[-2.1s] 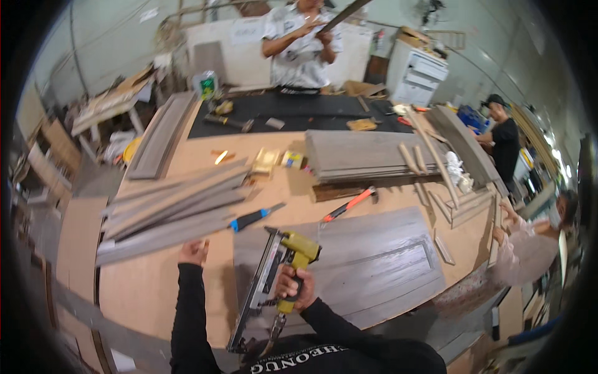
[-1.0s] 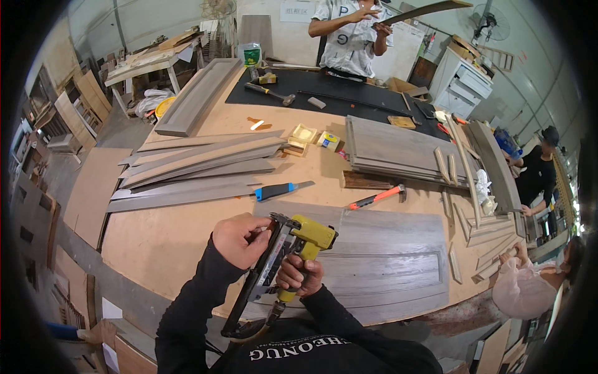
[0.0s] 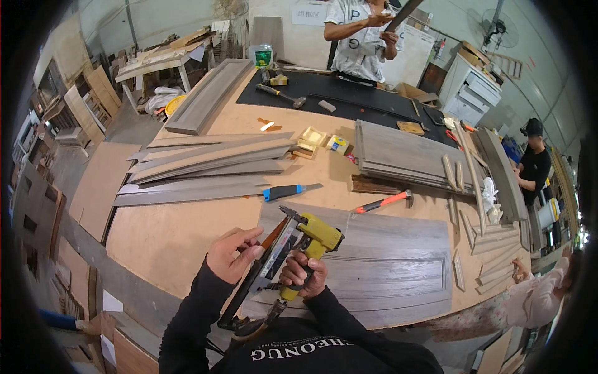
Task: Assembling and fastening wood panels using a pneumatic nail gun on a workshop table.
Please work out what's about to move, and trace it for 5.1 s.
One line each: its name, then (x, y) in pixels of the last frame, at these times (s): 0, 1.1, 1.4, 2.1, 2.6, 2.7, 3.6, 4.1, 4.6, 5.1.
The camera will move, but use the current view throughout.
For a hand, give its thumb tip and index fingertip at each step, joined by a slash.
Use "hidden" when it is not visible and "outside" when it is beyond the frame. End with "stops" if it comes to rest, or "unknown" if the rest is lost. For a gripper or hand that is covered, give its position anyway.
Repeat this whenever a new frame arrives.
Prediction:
yellow pneumatic nail gun: (305, 243) (301, 248) (297, 248) (298, 248) (297, 248) (298, 247) (293, 250) stops
copper-colored nail strip: (274, 234) (263, 240) (254, 242) (227, 238) (230, 243) (233, 244) (257, 243) (260, 247) (261, 249) (259, 243)
left hand: (258, 247)/(261, 230) (250, 255)/(255, 246) (240, 254)/(241, 254) (220, 253)/(216, 254) (224, 261)/(218, 260) (228, 263)/(220, 260) (245, 257)/(246, 249) (249, 258)/(250, 255) (251, 261)/(250, 259) (248, 258)/(249, 247)
right hand: (314, 261)/(306, 264) (303, 268)/(299, 268) (301, 269)/(296, 269) (303, 268)/(298, 268) (302, 269)/(299, 270) (303, 269)/(299, 269) (299, 269)/(294, 271) (305, 270)/(299, 273) (307, 272)/(302, 277) (300, 271)/(295, 273)

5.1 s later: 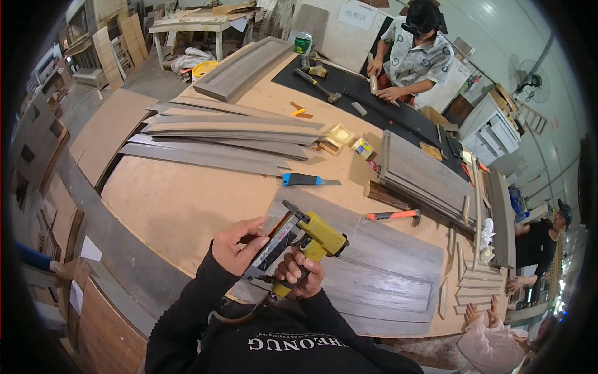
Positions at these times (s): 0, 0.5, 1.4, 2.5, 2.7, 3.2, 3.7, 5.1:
copper-colored nail strip: (278, 225) (270, 223) (271, 225) (269, 215) (277, 225) (278, 234) (279, 230) (278, 223)
left hand: (262, 239)/(267, 228) (254, 238)/(260, 229) (256, 234)/(256, 237) (256, 223)/(253, 226) (260, 239)/(261, 236) (265, 244)/(264, 241) (266, 240)/(261, 237) (260, 242)/(264, 221)

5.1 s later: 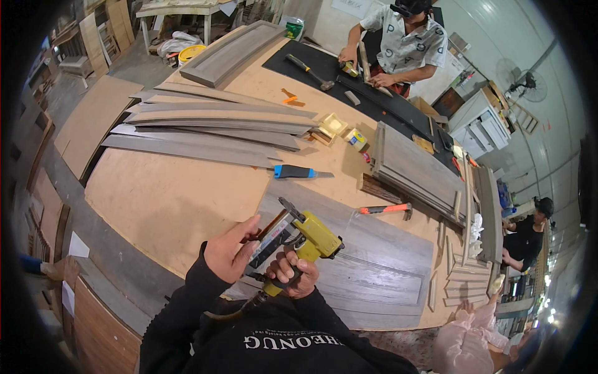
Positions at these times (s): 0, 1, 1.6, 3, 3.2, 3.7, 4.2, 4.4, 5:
yellow pneumatic nail gun: (301, 243) (299, 239) (252, 249) (209, 214) (223, 211) (235, 217) (236, 215) (238, 215) (241, 207)
left hand: (254, 243)/(258, 221) (177, 256)/(207, 238) (177, 240)/(195, 235) (207, 230)/(203, 219) (218, 222)/(215, 211) (230, 230)/(230, 210) (232, 226)/(232, 214) (234, 227)/(234, 215) (239, 221)/(239, 211)
right hand: (303, 262)/(295, 264) (301, 255)/(295, 257) (248, 272)/(243, 267) (252, 231)/(281, 213) (250, 235)/(280, 214) (249, 236)/(277, 218) stops

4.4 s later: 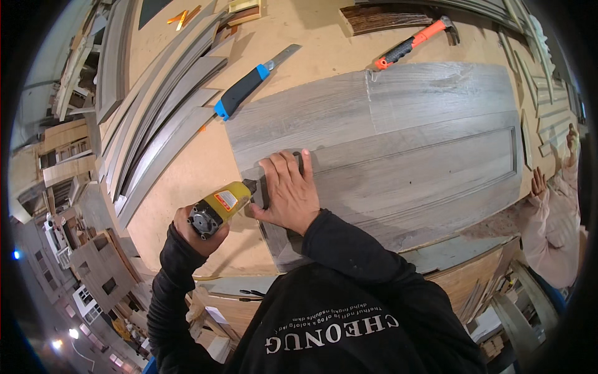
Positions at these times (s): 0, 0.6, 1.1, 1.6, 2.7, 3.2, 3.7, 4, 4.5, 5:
yellow pneumatic nail gun: (221, 207) (215, 198) (217, 197) (219, 196) (199, 227) (219, 251) (261, 299) (288, 307) (300, 301) (266, 309)
grey framed wood door panel: (404, 178) (404, 178) (404, 178) (404, 178) (397, 180) (405, 176) (404, 192) (387, 188) (385, 192) (407, 185)
left hand: (225, 224)/(218, 208) (223, 216)/(219, 202) (225, 214)/(220, 199) (227, 213)/(221, 198) (207, 236)/(205, 239) (228, 262)/(216, 253) (270, 309)/(261, 298) (293, 317)/(288, 307) (306, 310)/(300, 299) (274, 315)/(264, 307)
right hand: (255, 206)/(269, 161) (255, 204)/(267, 161) (255, 204)/(267, 162) (255, 203)/(268, 161) (271, 202)/(264, 166) (301, 250)/(279, 235) (320, 277)/(300, 270) (331, 277)/(312, 271) (326, 269)/(310, 266) (348, 268)/(328, 265)

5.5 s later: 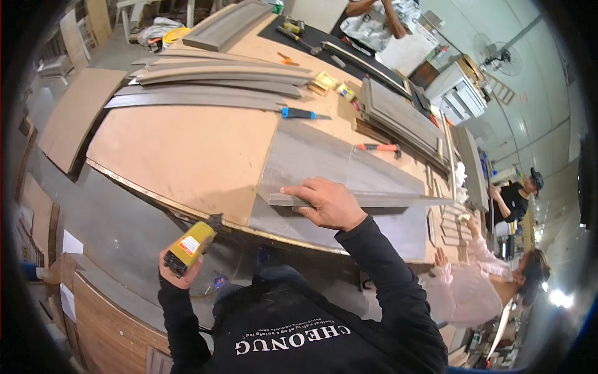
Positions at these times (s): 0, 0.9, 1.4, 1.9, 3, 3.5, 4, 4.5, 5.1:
yellow pneumatic nail gun: (191, 246) (210, 257) (218, 250) (201, 203) (203, 133) (195, 135) stops
grey framed wood door panel: (369, 199) (353, 185) (329, 205) (353, 206) (311, 205) (312, 204) (310, 193) (317, 192) (326, 191)
left hand: (199, 260)/(186, 245) (219, 270)/(209, 260) (228, 263)/(214, 249) (200, 219)/(192, 204) (212, 136)/(202, 140) (276, 230)/(260, 197) (274, 218)/(257, 195) (270, 213)/(257, 196) (275, 209)/(264, 189)
right hand: (300, 211)/(287, 191) (270, 161)/(271, 162) (281, 165)/(284, 163) (283, 171)/(291, 163) (289, 181)/(295, 163) (304, 177)/(309, 165) (316, 161)/(322, 156) (321, 160)/(327, 156) (283, 211)/(280, 179)

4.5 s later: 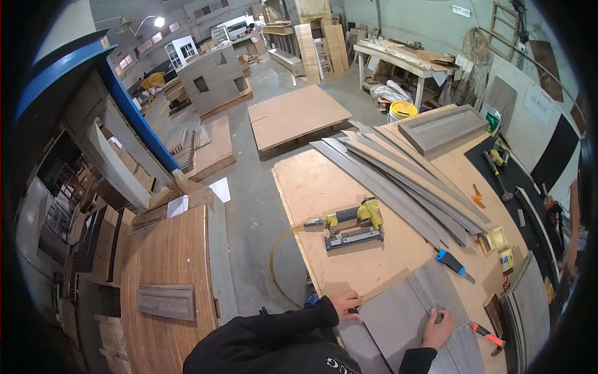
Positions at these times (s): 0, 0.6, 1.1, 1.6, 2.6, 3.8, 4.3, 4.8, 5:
yellow pneumatic nail gun: (358, 223) (358, 223) (358, 223) (361, 224) (317, 223) (339, 290) (342, 294) (368, 273) (373, 273)
grey framed wood door panel: (409, 335) (412, 340) (414, 356) stops
left hand: (359, 320)/(364, 301) (358, 322)/(368, 303) (309, 347)/(319, 326) (344, 237)/(344, 215) (302, 236)/(315, 226) (324, 290)/(337, 277) (327, 295)/(340, 285) (355, 280)/(361, 271) (362, 279)/(367, 271)
right hand: (435, 314)/(442, 314) (367, 328)/(389, 305) (386, 323)/(396, 312) (388, 324)/(398, 315) (365, 327)/(388, 313) unknown

